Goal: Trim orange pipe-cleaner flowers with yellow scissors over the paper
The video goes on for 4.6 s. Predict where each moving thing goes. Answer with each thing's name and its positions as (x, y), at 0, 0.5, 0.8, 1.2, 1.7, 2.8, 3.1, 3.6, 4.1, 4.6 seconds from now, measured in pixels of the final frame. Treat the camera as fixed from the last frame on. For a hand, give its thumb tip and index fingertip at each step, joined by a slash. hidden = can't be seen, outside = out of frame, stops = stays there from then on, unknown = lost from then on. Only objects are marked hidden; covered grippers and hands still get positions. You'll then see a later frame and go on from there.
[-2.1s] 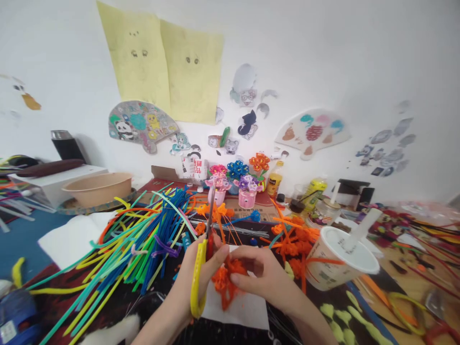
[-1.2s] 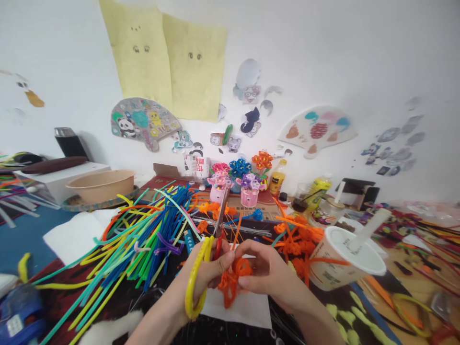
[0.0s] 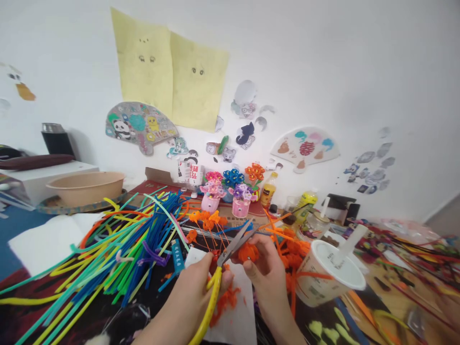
left hand: (230, 274)/(223, 281) (232, 277)/(222, 283) (230, 278)/(219, 283) (225, 279)/(215, 283) (229, 282)/(218, 285) (229, 279)/(220, 279) (228, 277)/(223, 280) (229, 277)/(221, 278) (222, 283)/(215, 281) (226, 281)/(217, 283)
right hand: (245, 260)/(251, 248) (243, 264)/(247, 247) (247, 249)/(243, 244) (249, 247)/(245, 249) (250, 247)/(244, 248) (247, 252)/(241, 246) (246, 253)/(240, 246) (247, 253)/(239, 248) (250, 253)/(244, 255) (251, 251)/(244, 251)

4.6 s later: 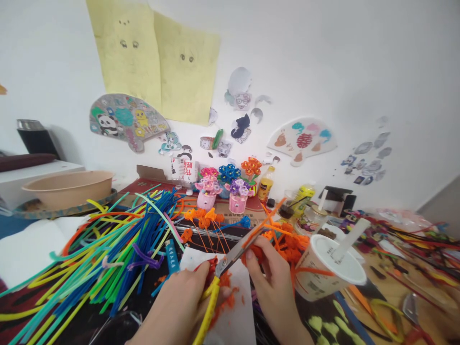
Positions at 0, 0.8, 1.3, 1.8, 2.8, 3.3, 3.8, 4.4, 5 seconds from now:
yellow-handled scissors: (217, 274) (215, 271) (215, 270) (210, 263) (215, 268) (206, 259) (187, 246) (191, 245) (198, 246)
orange pipe-cleaner flower: (251, 256) (243, 258) (238, 260) (234, 262) (240, 260) (231, 249) (208, 228) (203, 224) hidden
left hand: (222, 284)/(213, 284) (219, 283)/(213, 285) (218, 278)/(213, 282) (213, 270)/(209, 274) (216, 278)/(211, 282) (217, 262)/(208, 281) (199, 247)/(193, 259) (196, 247)/(194, 262) unknown
right hand: (247, 251)/(241, 251) (238, 258)/(231, 255) (233, 261)/(224, 260) (227, 265)/(218, 261) (234, 258)/(228, 260) (244, 246)/(237, 241) (230, 225)/(221, 220) (239, 217)/(235, 216) (17, 265)/(27, 280)

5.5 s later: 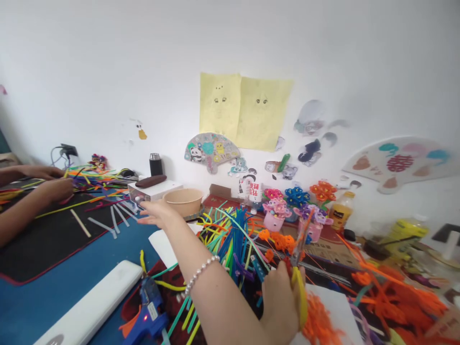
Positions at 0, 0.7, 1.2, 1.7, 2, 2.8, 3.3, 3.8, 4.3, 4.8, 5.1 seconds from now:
orange pipe-cleaner flower: hidden (301, 254) (317, 260) (313, 262) (311, 262) (312, 260) (310, 261) (312, 254) (312, 257) (315, 260) (314, 261)
left hand: (303, 276)/(293, 277) (300, 269)/(296, 279) (310, 273)/(299, 288) (294, 268)/(290, 277) (291, 267)/(285, 275) (293, 269)/(288, 281) (298, 269)/(287, 273) (296, 270)/(284, 272) (296, 274)/(283, 274) (297, 274)/(286, 273) (296, 273)/(288, 280)

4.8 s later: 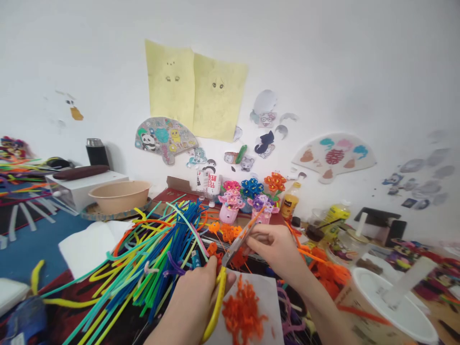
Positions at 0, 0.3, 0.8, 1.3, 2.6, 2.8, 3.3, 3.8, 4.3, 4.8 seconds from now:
orange pipe-cleaner flower: (239, 257) (238, 258) (239, 261) (238, 267) (237, 275) (240, 276) (244, 275) (245, 273) (238, 279) (237, 286)
left hand: (226, 273)/(220, 272) (226, 272)/(220, 280) (226, 270)/(222, 275) (227, 268)/(223, 276) (228, 266)/(225, 278) (226, 267)/(224, 281) (229, 270)/(224, 275) (228, 270)/(226, 276) (227, 268)/(224, 283) (227, 269)/(223, 270)
right hand: (247, 241)/(242, 247) (247, 243)/(238, 246) (242, 243)/(238, 250) (243, 242)/(242, 249) (241, 251)/(239, 261) (244, 250)/(243, 262) (245, 253)/(239, 261) (246, 251)/(239, 257) (247, 248)/(242, 254) (243, 241)/(244, 254)

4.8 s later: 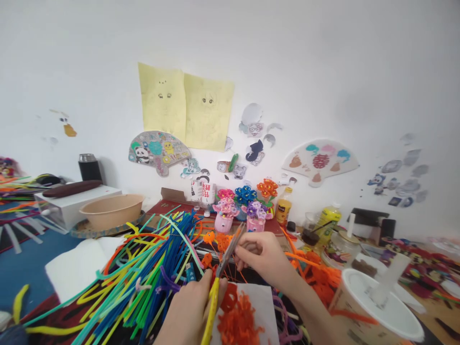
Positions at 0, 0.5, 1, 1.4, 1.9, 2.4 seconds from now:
left hand: (220, 280)/(218, 281) (221, 281)/(219, 285) (220, 282)/(219, 295) (220, 280)/(220, 290) stops

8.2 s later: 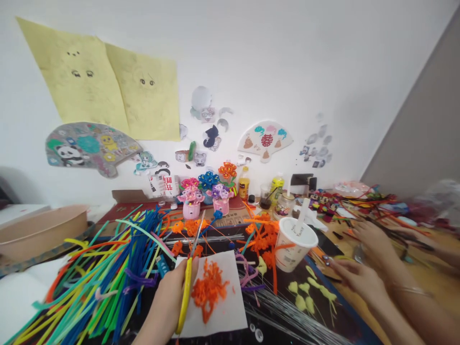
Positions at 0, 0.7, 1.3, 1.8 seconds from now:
right hand: (331, 259)/(332, 265) (333, 266)/(335, 274) (334, 270)/(337, 278) (329, 265)/(333, 267)

